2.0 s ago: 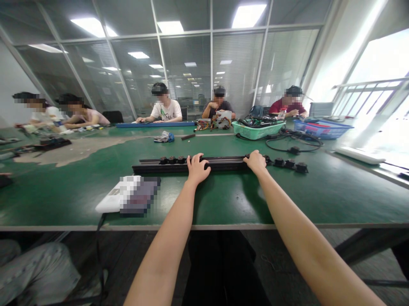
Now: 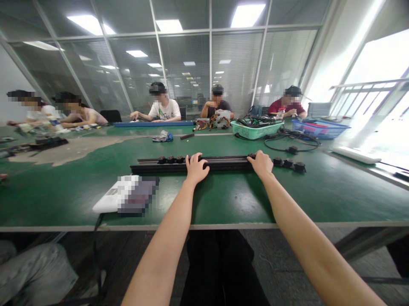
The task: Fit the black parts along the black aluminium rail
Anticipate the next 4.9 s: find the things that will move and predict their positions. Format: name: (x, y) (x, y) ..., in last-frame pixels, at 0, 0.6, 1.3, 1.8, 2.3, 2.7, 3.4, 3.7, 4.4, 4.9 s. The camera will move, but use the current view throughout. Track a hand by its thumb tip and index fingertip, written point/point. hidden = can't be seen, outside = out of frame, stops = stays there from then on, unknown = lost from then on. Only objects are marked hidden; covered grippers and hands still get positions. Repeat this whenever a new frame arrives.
black socket module: (253, 157) (255, 157) (258, 157) (259, 157) (269, 158) (268, 158) (272, 163) stops
left hand: (208, 167)/(208, 164) (208, 167)/(208, 164) (208, 167)/(208, 164) (208, 167)/(208, 164) (208, 167)/(208, 164) (207, 167)/(208, 164) (207, 167)/(208, 164) (207, 167)/(208, 164) (207, 167)/(207, 161) (201, 162)/(204, 153)
right hand: (249, 157)/(256, 157) (251, 157)/(255, 158) (254, 157)/(259, 158) (255, 157)/(260, 158) (264, 157)/(270, 159) (265, 157)/(270, 159) (268, 165)/(274, 164) (274, 163)/(284, 159) (219, 163)/(219, 159) (204, 159)/(204, 156)

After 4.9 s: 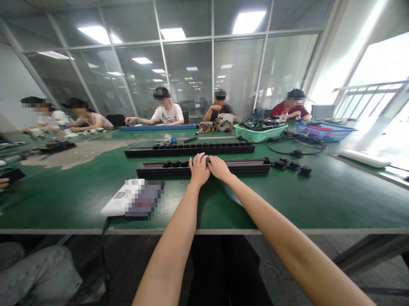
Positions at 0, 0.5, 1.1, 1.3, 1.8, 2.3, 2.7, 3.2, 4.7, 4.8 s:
left hand: (206, 166)/(209, 157) (199, 164)/(198, 157) (199, 164)/(198, 157) (199, 165)/(198, 158) stops
right hand: (208, 163)/(208, 160) (199, 162)/(204, 160) (201, 164)/(204, 161) (202, 163)/(205, 162) (203, 164)/(207, 163) (204, 163)/(208, 163) (205, 163)/(209, 163) (207, 163)/(209, 164) (210, 163)/(212, 160) (211, 163)/(213, 160)

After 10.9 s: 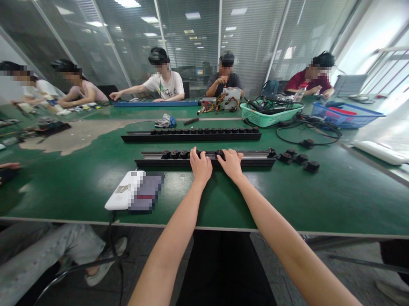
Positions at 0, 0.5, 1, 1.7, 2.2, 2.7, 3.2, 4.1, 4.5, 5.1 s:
black socket module: (221, 154) (223, 154) (224, 154) (224, 154) (226, 154) stops
right hand: (220, 155)/(221, 153) (221, 154)/(222, 154) (223, 155)/(224, 153) (223, 155)/(225, 154) (224, 155)/(226, 154) (226, 155)/(228, 153) stops

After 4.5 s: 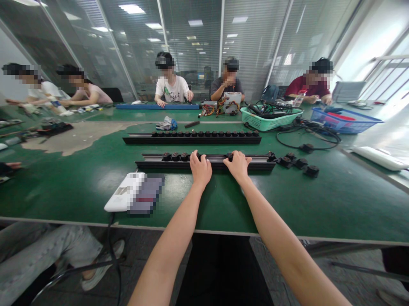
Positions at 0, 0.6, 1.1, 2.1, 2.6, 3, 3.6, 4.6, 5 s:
black socket module: (229, 157) (230, 157) (232, 157) (233, 156) (234, 156) (234, 157) (235, 157) stops
right hand: (228, 159)/(230, 157) (227, 157)/(230, 155) (229, 157)/(232, 155) (231, 157)/(235, 154) (231, 157)/(235, 154) (232, 157)/(236, 154) (233, 157)/(237, 154) (236, 157)/(240, 155) (237, 157)/(241, 154)

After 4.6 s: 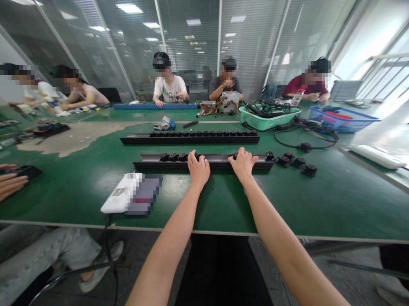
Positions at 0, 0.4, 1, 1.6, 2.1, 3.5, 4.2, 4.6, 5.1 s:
black socket module: (235, 156) (236, 156) (237, 156) (237, 156) (240, 156) (243, 157) (246, 157) (249, 156) (254, 157)
right hand: (234, 157)/(238, 154) (235, 157)/(239, 154) (236, 156)/(240, 154) (237, 156)/(241, 154) (238, 157)/(243, 153) (241, 157)/(243, 155) (244, 157)/(246, 155) (245, 156)/(249, 156) (250, 156)/(254, 157)

